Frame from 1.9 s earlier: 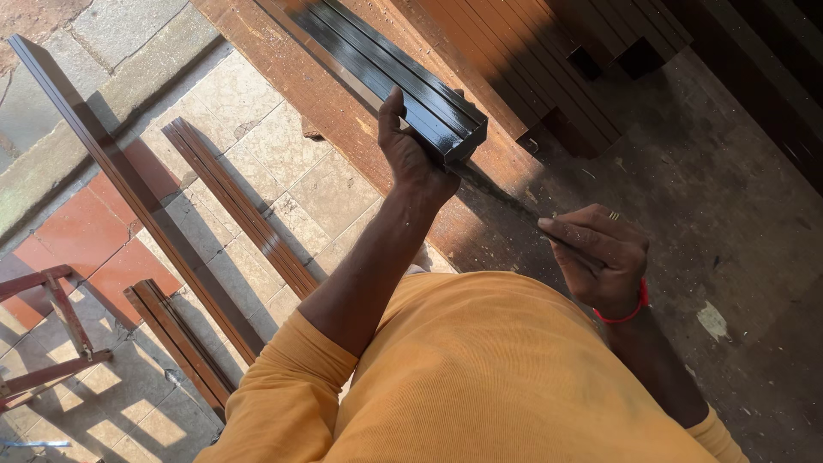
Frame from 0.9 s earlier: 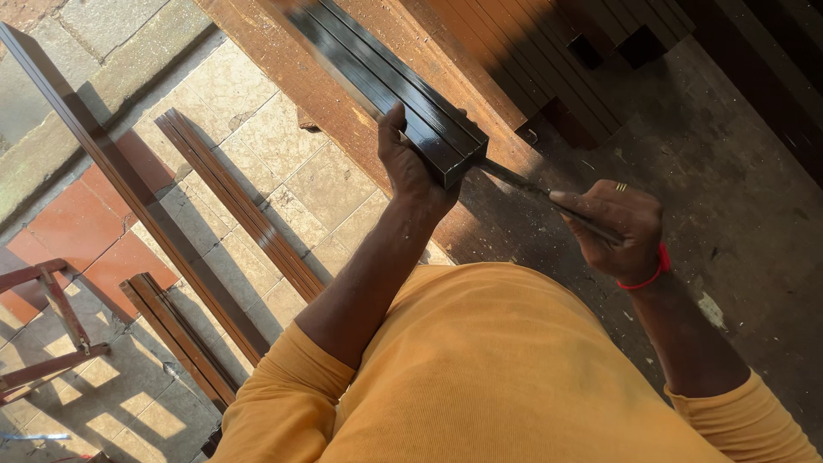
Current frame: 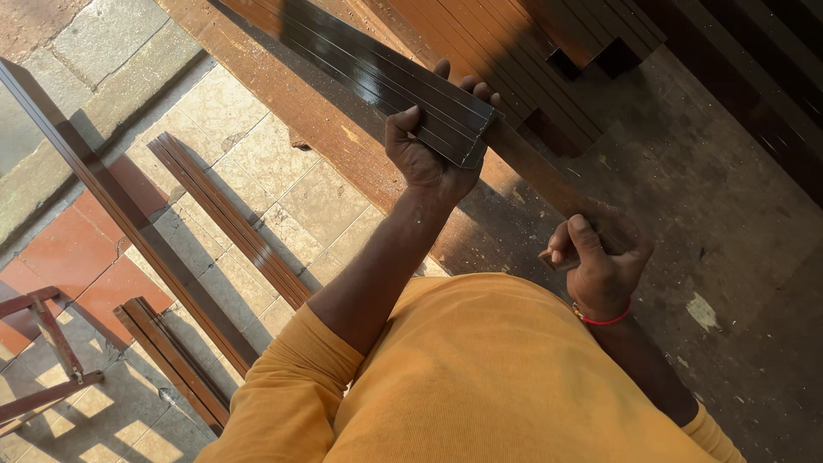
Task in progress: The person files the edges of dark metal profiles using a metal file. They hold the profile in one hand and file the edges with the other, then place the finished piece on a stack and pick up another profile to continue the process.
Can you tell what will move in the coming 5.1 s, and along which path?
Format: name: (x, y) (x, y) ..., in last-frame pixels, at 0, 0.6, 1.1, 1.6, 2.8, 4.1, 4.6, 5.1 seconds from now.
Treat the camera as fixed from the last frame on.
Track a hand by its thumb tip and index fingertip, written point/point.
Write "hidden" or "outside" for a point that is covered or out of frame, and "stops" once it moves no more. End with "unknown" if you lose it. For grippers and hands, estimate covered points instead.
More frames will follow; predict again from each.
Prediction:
dark brown grooved metal profile: (373, 71) (382, 75) (381, 73) (381, 73) (390, 69) (372, 71) stops
flat metal file: (553, 184) (547, 201) (555, 199) (568, 202) (560, 198) (574, 199) (567, 195) (564, 213)
left hand: (417, 109)/(446, 61) (426, 112)/(456, 75) (434, 109)/(467, 103) (426, 102)/(464, 98) (424, 93)/(465, 72) (419, 107)/(457, 103) stops
right hand: (577, 217)/(569, 211) (572, 223)/(568, 216) (586, 217)/(581, 213) (599, 231)/(591, 234) (582, 224)/(581, 243) (601, 227)/(593, 226) (588, 223)/(580, 216) (581, 238)/(583, 223)

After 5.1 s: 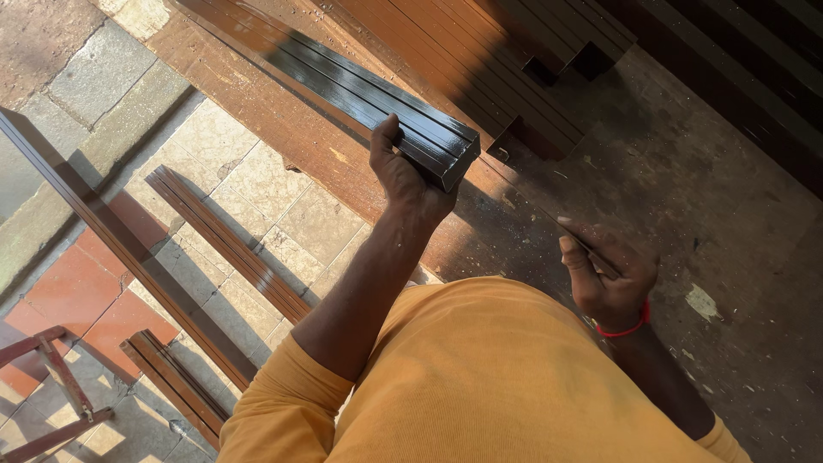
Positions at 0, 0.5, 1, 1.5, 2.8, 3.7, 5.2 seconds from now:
dark brown grooved metal profile: (347, 87) (356, 93) (355, 91) (362, 91) (369, 91) (386, 102) (382, 103)
flat metal file: (547, 212) (535, 180) (530, 189) (535, 190) (500, 213) (554, 212) (554, 215)
left hand: (391, 117)/(436, 113) (396, 129)/(434, 119) (392, 132)/(432, 114) (400, 125)/(445, 113) (410, 132)/(450, 133) (405, 129)/(452, 130) (402, 131)/(453, 130)
right hand: (566, 236)/(566, 221) (565, 206)/(559, 199) (552, 212)/(552, 229) (551, 216)/(547, 226) (532, 238)/(522, 215) (586, 241)/(577, 236) (573, 243)/(566, 246)

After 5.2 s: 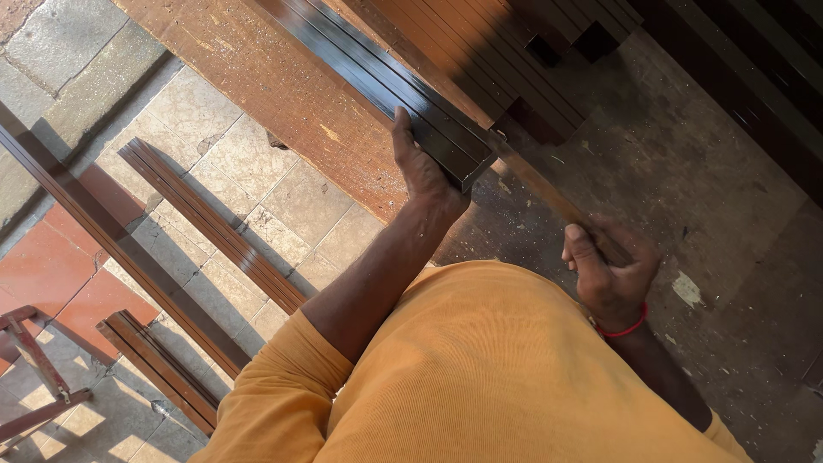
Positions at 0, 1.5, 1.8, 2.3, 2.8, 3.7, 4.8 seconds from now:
dark brown grooved metal profile: (379, 80) (338, 65) (330, 54) outside outside (414, 68) (407, 69)
flat metal file: (556, 199) (576, 166) (568, 161) (575, 172) (579, 169) (559, 160) (628, 210)
left hand: (400, 109)/(453, 110) (427, 128)/(458, 126) (436, 138)/(432, 132) outside outside (448, 88)/outside (429, 116)/(459, 113)
right hand: (574, 229)/(567, 231) (584, 207)/(579, 213) (587, 196)/(576, 211) (597, 210)/(612, 192) (593, 217)/(578, 241) (512, 171)/(539, 124) (653, 243)/(642, 252)

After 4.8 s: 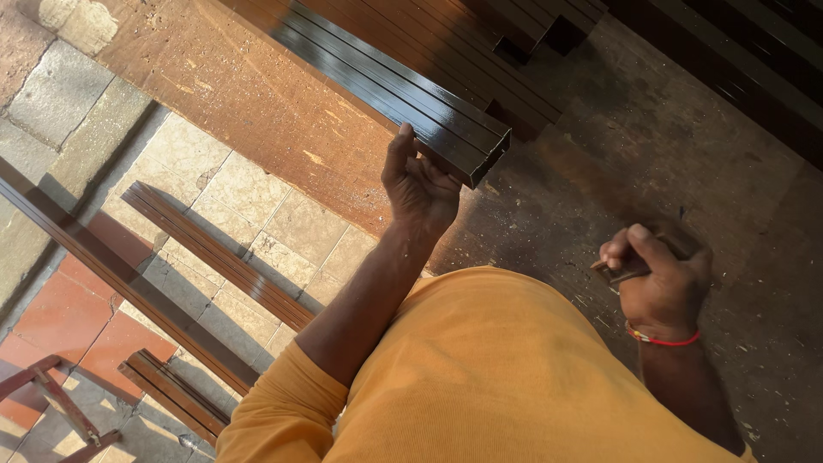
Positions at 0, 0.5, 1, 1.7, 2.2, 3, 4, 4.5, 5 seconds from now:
flat metal file: (611, 195) (579, 197) (573, 202) (541, 226) (540, 220) (573, 216) (554, 206) (564, 204) (562, 208)
left hand: (405, 125)/(437, 119) (417, 116)/(452, 88) (419, 111)/(455, 80) (403, 103)/(447, 93) (400, 123)/(447, 114) (406, 116)/(456, 111) stops
right hand: (639, 225)/(630, 235) (615, 230)/(602, 239) (591, 229)/(592, 274) (570, 251)/(570, 234) (576, 242)/(565, 229) (606, 245)/(601, 248) (579, 240)/(577, 231) (584, 232)/(575, 240) (586, 234)/(587, 225)

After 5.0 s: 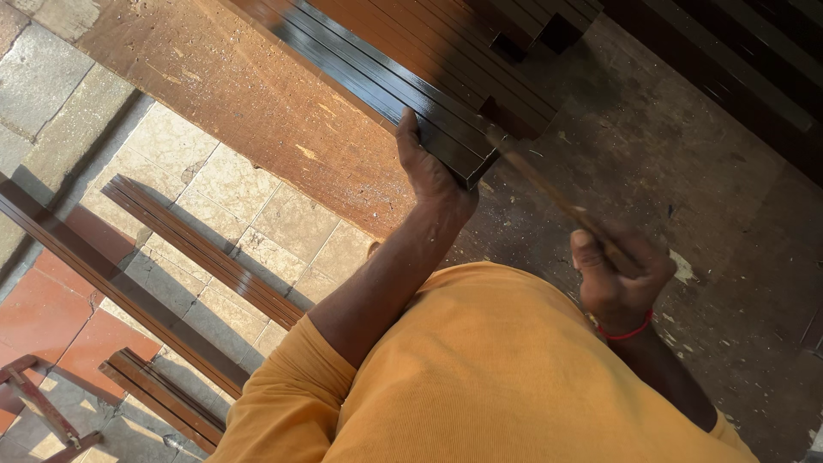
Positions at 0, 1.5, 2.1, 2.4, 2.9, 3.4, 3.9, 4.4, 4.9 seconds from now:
dark brown grooved metal profile: (379, 80) (369, 81) (370, 88) (372, 92) (343, 89) (352, 101) (348, 104) stops
flat metal file: (559, 202) (540, 176) (510, 201) (566, 178) (599, 224) (556, 226) (513, 218) stops
left hand: (406, 111)/(449, 102) (413, 125)/(450, 112) (412, 133)/(447, 130) (410, 130)/(441, 127) (399, 139)/(429, 131) (395, 140)/(425, 132) (381, 141)/(425, 137) stops
right hand: (583, 228)/(584, 219) (550, 206)/(552, 241) (553, 247)/(536, 203) (600, 210)/(598, 202) (619, 251)/(627, 252) (566, 245)/(568, 223) (546, 248)/(540, 228) (550, 246)/(542, 227) (555, 246)/(542, 229)

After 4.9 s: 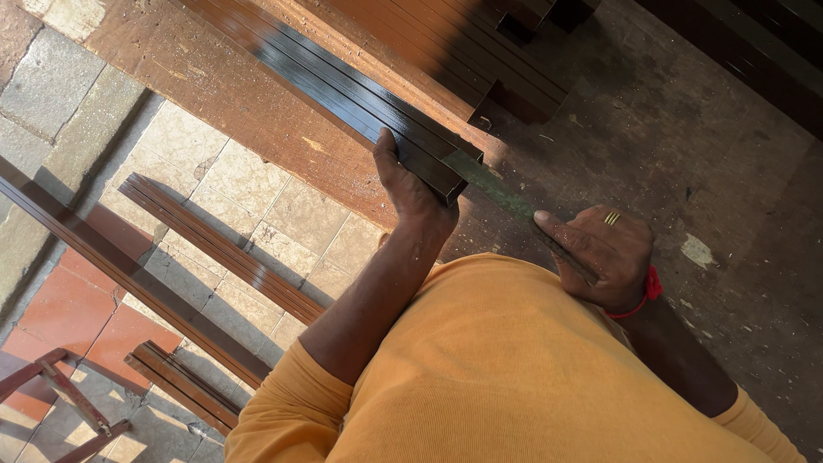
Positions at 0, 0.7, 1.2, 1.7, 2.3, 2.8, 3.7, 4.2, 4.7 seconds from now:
dark brown grooved metal profile: (347, 99) (348, 100) (349, 100) (357, 100) (354, 101) (373, 79) (379, 74) (380, 72) (374, 76)
flat metal file: (514, 206) (518, 206) (518, 205) (585, 148) (540, 170) (505, 160) (493, 162) (510, 144) (503, 155)
left hand: (382, 133)/(425, 126) (382, 132)/(424, 125) (386, 134)/(425, 129) (388, 138)/(420, 126) (378, 140)/(429, 123) (405, 116)/(465, 101) (394, 106)/(461, 78) (400, 111)/(467, 96) (398, 116)/(472, 95)
right hand: (559, 232)/(544, 216) (563, 232)/(546, 216) (560, 235)/(548, 216) (612, 179)/(615, 166) (555, 186)/(557, 167) (541, 183)/(529, 180) (532, 187)/(521, 194) (544, 169)/(544, 194) (531, 183)/(537, 209)

